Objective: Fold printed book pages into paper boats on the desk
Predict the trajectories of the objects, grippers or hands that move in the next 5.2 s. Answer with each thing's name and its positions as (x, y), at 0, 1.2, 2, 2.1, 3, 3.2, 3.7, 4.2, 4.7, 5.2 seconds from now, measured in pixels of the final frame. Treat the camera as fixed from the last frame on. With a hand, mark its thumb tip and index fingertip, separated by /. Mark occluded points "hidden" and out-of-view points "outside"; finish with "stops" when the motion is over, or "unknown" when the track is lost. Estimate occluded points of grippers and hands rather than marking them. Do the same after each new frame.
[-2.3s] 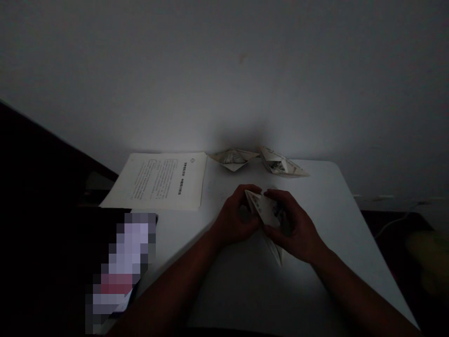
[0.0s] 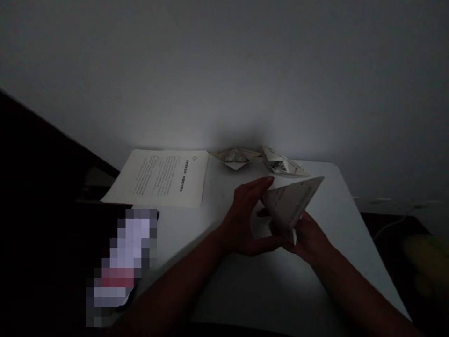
folded printed book page: (288, 204) (295, 234) (298, 232) (301, 234) (255, 188) (258, 193) (258, 193) (255, 195) (252, 192) (252, 191)
left hand: (286, 247)/(275, 183) (282, 231)/(286, 195) (291, 240)/(291, 210) (292, 240)/(292, 211) (236, 179)/(242, 183) (239, 180)/(243, 184) (244, 183)/(245, 188) (265, 203)/(261, 194) (260, 198)/(256, 190) (262, 201)/(257, 193)
right hand: (279, 213)/(264, 207) (271, 215)/(257, 218) unknown

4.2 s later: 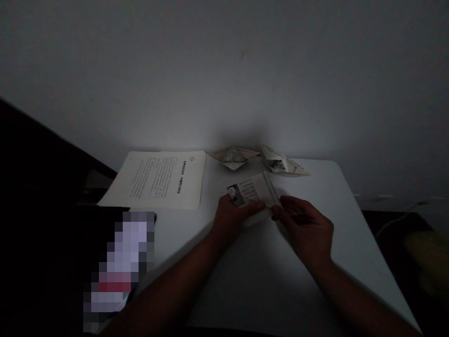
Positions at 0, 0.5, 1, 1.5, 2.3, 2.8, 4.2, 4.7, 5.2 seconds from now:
folded printed book page: (254, 196) (251, 192) (250, 192) (251, 194) (254, 193) (261, 199) (269, 211) (266, 199) (265, 197)
left hand: (264, 204)/(260, 194) (258, 199)/(255, 190) (261, 202)/(256, 194) (264, 203)/(257, 195) (269, 207)/(259, 195) (270, 209)/(262, 203) (257, 216)/(258, 216) (245, 202)/(244, 190) (246, 207)/(253, 184)
right hand: (275, 208)/(281, 199) (273, 213)/(275, 200) (275, 208)/(272, 208) (275, 208)/(274, 209) (279, 207)/(279, 208) (278, 205)/(277, 208) (289, 221)/(280, 219) (296, 211)/(292, 207) (289, 206)/(291, 206)

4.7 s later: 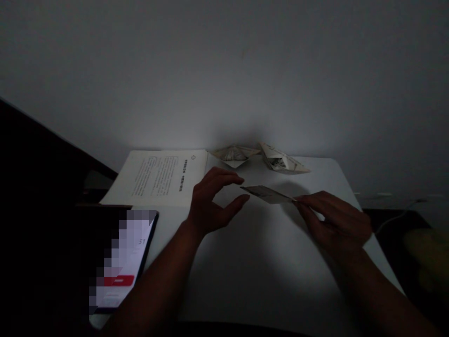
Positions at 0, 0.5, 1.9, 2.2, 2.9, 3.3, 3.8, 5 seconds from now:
folded printed book page: (267, 195) (267, 192) (259, 197) (265, 200) (267, 226) (261, 241) (261, 235) (271, 226)
left hand: (247, 197)/(246, 185) (249, 202)/(255, 180) (265, 201)/(262, 197) (273, 205)/(266, 205) (267, 209)/(260, 210) (263, 206)/(255, 229) (258, 201)/(247, 217) (255, 207)/(251, 209)
right hand: (297, 206)/(294, 202) (290, 201)/(292, 202) (282, 203)/(285, 190) (286, 199)/(284, 200) (283, 212)/(284, 216) (270, 219)/(273, 224) (277, 216)/(278, 220) (290, 213)/(291, 216)

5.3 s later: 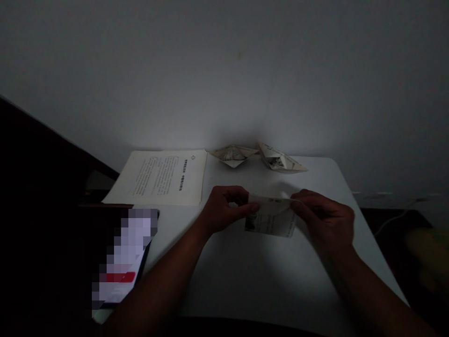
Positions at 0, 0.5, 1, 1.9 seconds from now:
left hand: (259, 208)/(251, 208) (262, 201)/(244, 215) (255, 199)/(248, 202) (253, 196)/(246, 208)
right hand: (292, 206)/(293, 208) (291, 203)/(291, 203) (291, 202)/(291, 202) (283, 203)/(282, 202)

